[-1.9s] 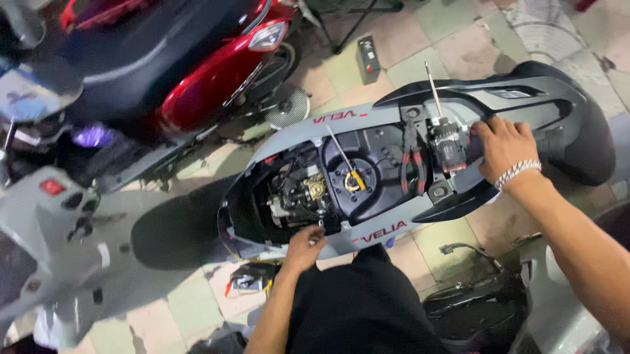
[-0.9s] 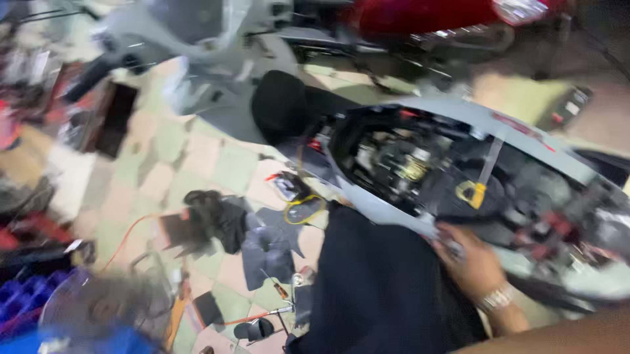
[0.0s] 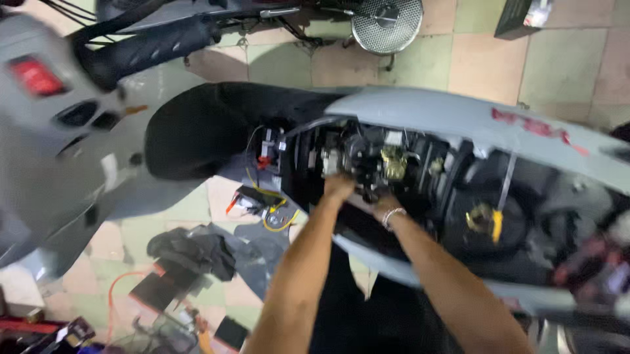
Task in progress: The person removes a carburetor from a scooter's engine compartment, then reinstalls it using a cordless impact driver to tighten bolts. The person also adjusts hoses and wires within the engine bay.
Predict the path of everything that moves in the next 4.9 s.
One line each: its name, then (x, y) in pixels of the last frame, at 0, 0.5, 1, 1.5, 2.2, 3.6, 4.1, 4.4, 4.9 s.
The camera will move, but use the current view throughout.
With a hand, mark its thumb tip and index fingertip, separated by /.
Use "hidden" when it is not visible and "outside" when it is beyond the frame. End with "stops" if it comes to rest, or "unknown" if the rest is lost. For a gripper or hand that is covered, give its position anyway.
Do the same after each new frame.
red-handled pliers: (588, 258) (588, 258) (588, 258) (588, 258) (509, 257) (340, 208) (348, 205) (352, 209) (576, 258)
left hand: (354, 178)/(350, 178) (361, 172)/(352, 169) (351, 177)/(346, 174) (386, 175)/(382, 172) (479, 293)/(469, 270) (333, 198)/(325, 196) (332, 201)/(327, 197) (334, 182)/(333, 186) (416, 223)/(410, 223)
right hand: (372, 201)/(373, 189) (365, 193)/(365, 197) (355, 188)/(361, 190) (402, 218)/(399, 194) (491, 269)/(485, 258) (348, 191)/(338, 195) (352, 196)/(341, 200) (362, 197)/(351, 207) (577, 269)/(610, 270)

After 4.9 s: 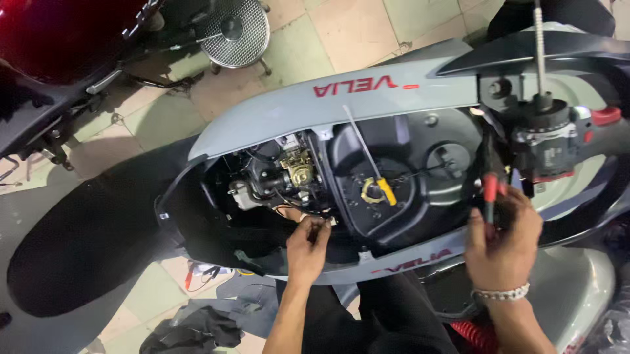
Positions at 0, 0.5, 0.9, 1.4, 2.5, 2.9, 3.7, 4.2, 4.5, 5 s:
red-handled pliers: (490, 184) (502, 167) stops
yellow-handled screwdriver: (371, 154) (371, 154) (377, 147) (312, 196) hidden hidden hidden hidden hidden hidden
left hand: (326, 224)/(323, 225) (290, 182)/(283, 187) (295, 183)/(289, 191) (285, 185)/(283, 185) (303, 182)/(308, 177) (300, 181)/(305, 178) (274, 164)/(277, 157) (273, 165)/(276, 159) (295, 175)/(292, 164) (298, 175)/(297, 181)
right hand: (476, 211)/(501, 201) (424, 213)/(440, 185) (383, 184)/(394, 175) (324, 211)/(321, 197) (307, 195)/(308, 185) (304, 196)/(302, 187) (255, 154)/(259, 147) (258, 157)/(265, 154) (252, 152)/(260, 151) (314, 180)/(316, 173)

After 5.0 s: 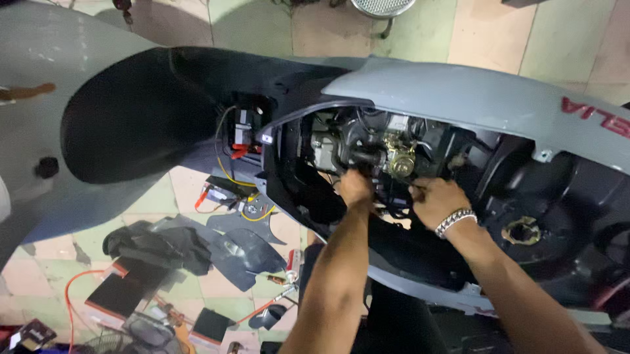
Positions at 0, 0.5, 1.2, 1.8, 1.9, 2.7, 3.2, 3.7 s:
yellow-handled screwdriver: hidden (386, 190) outside outside outside outside stops
left hand: (367, 172)/(360, 177) (350, 180)/(342, 173) (389, 236)/(389, 230) (429, 286)/(428, 267) (423, 280)/(423, 264) (341, 229)/(338, 229) (396, 293)/(396, 276) (418, 324)/(395, 308)
right hand: (413, 192)/(414, 185) (409, 211)/(406, 202) outside outside outside (407, 296)/(403, 278) (421, 304)/(404, 292) (417, 306)/(409, 293)

